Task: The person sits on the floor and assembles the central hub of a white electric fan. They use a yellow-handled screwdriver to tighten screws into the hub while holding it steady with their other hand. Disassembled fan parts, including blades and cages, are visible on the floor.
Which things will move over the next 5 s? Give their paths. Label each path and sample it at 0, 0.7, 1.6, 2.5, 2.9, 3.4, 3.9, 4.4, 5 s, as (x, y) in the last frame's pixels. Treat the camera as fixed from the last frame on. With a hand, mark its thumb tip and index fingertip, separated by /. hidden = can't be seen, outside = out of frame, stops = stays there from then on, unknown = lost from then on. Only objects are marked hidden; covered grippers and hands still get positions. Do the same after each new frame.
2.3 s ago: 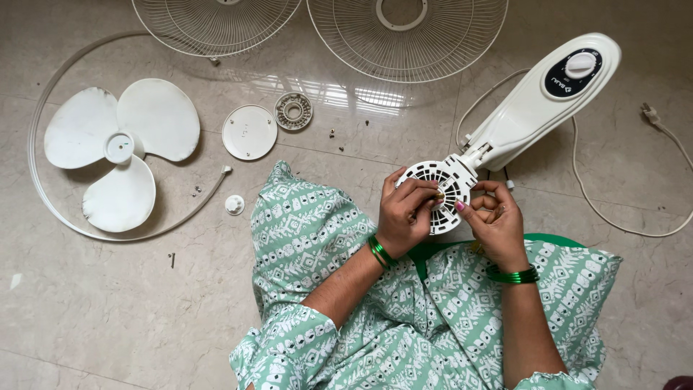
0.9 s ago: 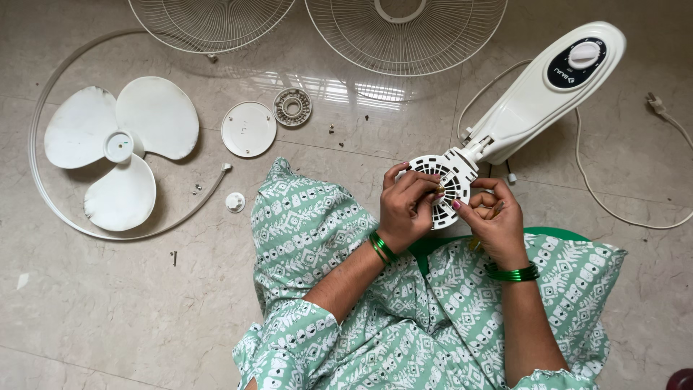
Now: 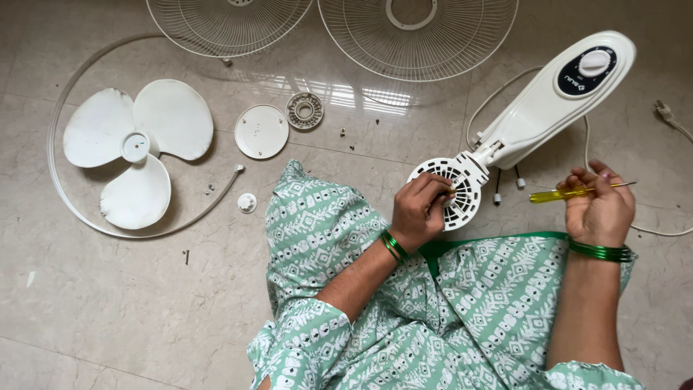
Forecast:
yellow-handled screwdriver: (574, 192) hidden (424, 121) stops
small metal screw: (377, 121) (377, 121) (414, 79) (504, 175) (492, 183) (490, 176) (458, 175) (478, 182) (457, 202)
right hand: (603, 171)/(595, 162) (418, 124)/(413, 116) (426, 90)/(423, 80) (513, 180)/(508, 168) (504, 189)/(499, 180) (497, 181)/(497, 173) (470, 180)/(466, 170) (486, 191)/(483, 180) (463, 209)/(463, 199)

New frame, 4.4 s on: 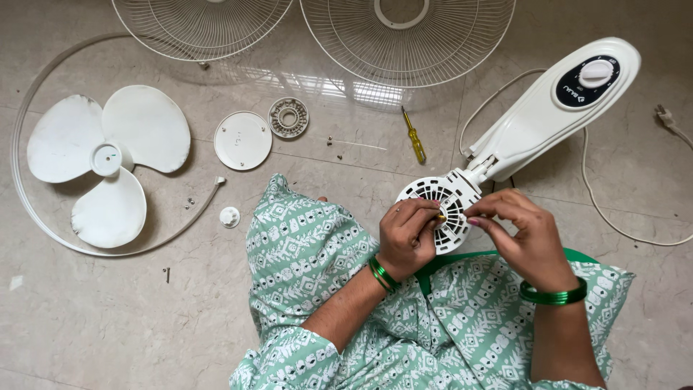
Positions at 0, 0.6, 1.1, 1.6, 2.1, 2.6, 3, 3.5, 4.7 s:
small metal screw: (465, 214) (445, 231) (448, 228) (448, 226) (444, 228) (444, 224) (446, 223) (445, 229) (456, 250)
right hand: (473, 223)/(469, 211) (451, 238)/(450, 228) (452, 234)/(452, 223) (454, 231)/(456, 222) (450, 234)/(450, 226) (451, 230)/(453, 224) (450, 238)/(451, 222) (451, 235)/(452, 228) (460, 256)/(460, 247)

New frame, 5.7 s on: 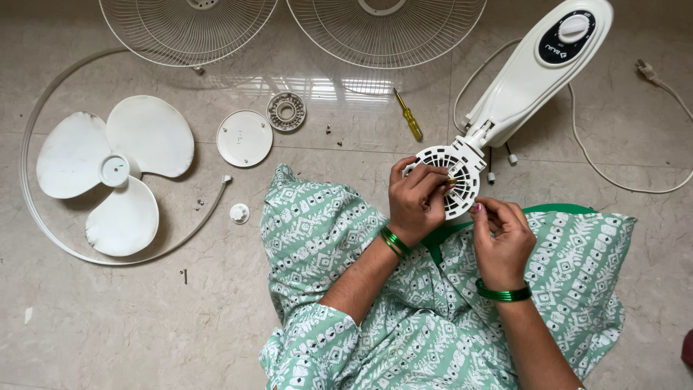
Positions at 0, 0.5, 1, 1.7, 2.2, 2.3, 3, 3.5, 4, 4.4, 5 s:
small metal screw: (474, 202) (476, 200) (476, 200) (472, 194) (453, 190) stops
right hand: (479, 206)/(477, 198) (479, 205)/(479, 198) (479, 205)/(479, 197) (475, 199)/(477, 190) (459, 199)/(458, 187) (458, 199)/(457, 185) (458, 197)/(460, 187) (459, 197)/(461, 187) (462, 194)/(466, 190) (458, 198)/(459, 189) (461, 200)/(460, 189)

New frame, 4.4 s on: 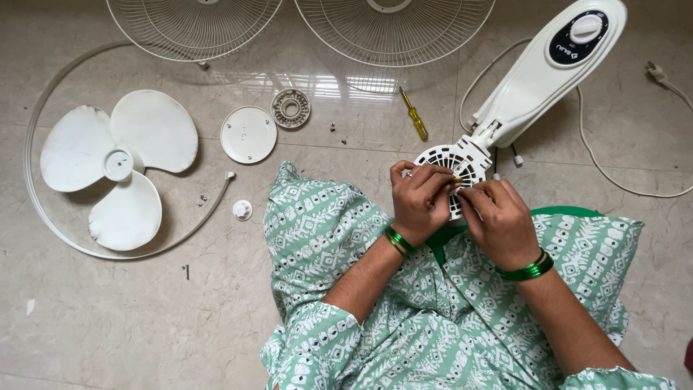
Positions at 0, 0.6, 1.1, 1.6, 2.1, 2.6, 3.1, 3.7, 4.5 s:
small metal screw: (334, 125) (334, 125) (334, 125) (334, 125) (346, 109) (348, 86) (503, 157) (492, 155) (475, 162)
left hand: (445, 184)/(452, 182) (446, 184)/(452, 182) (445, 186)/(451, 183) (447, 184)/(450, 182) (457, 196)/(463, 192) (446, 186)/(456, 184) stops
right hand: (464, 200)/(464, 190) (466, 202)/(466, 191) (477, 199)/(477, 188) (473, 174)/(474, 167) (366, 116)/(356, 118) (367, 94)/(361, 92) (523, 161)/(522, 161) (501, 165)/(503, 163) (483, 176)/(477, 163)

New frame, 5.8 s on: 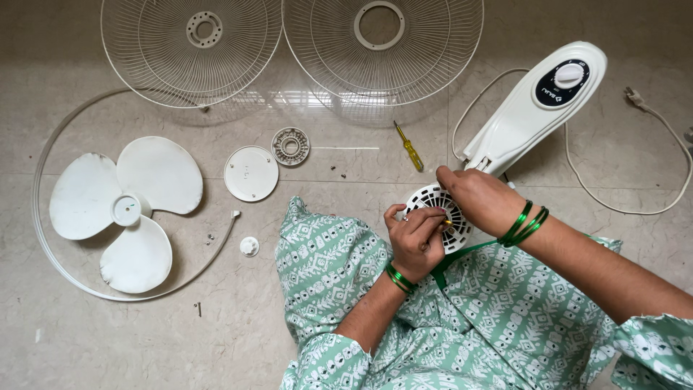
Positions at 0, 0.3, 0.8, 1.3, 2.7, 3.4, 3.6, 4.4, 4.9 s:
right hand: (454, 195)/(450, 185) (457, 201)/(453, 196) (455, 207)/(455, 204) (456, 206)/(461, 205) (451, 215)/(456, 210) (452, 216)/(453, 209) (452, 217)/(457, 214) (462, 210)/(458, 199) (453, 209)/(460, 208)

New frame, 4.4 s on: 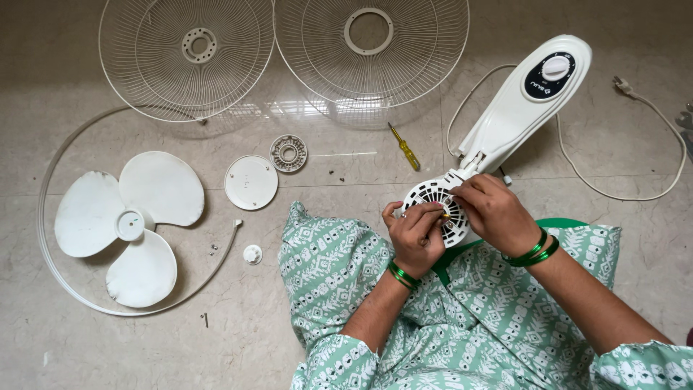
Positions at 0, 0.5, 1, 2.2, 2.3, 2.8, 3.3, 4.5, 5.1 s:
small metal screw: (342, 179) (342, 179) (342, 179) (342, 179) (342, 179) (342, 179) hidden (412, 167) (435, 176)
left hand: (438, 218)/(442, 215) (438, 218)/(441, 216) (435, 220)/(442, 217) (441, 216)/(446, 213) (444, 218)/(447, 211) (340, 148)/(344, 144) (356, 164)/(359, 163) (409, 165)/(414, 162) (430, 179)/(434, 172)
right hand: (459, 202)/(455, 191) (451, 202)/(457, 201) (448, 207)/(453, 204) (453, 218)/(447, 205) (456, 217)/(451, 206) (462, 215)/(461, 208) (458, 214)/(458, 206) (461, 204)/(461, 195) (463, 203)/(460, 194)

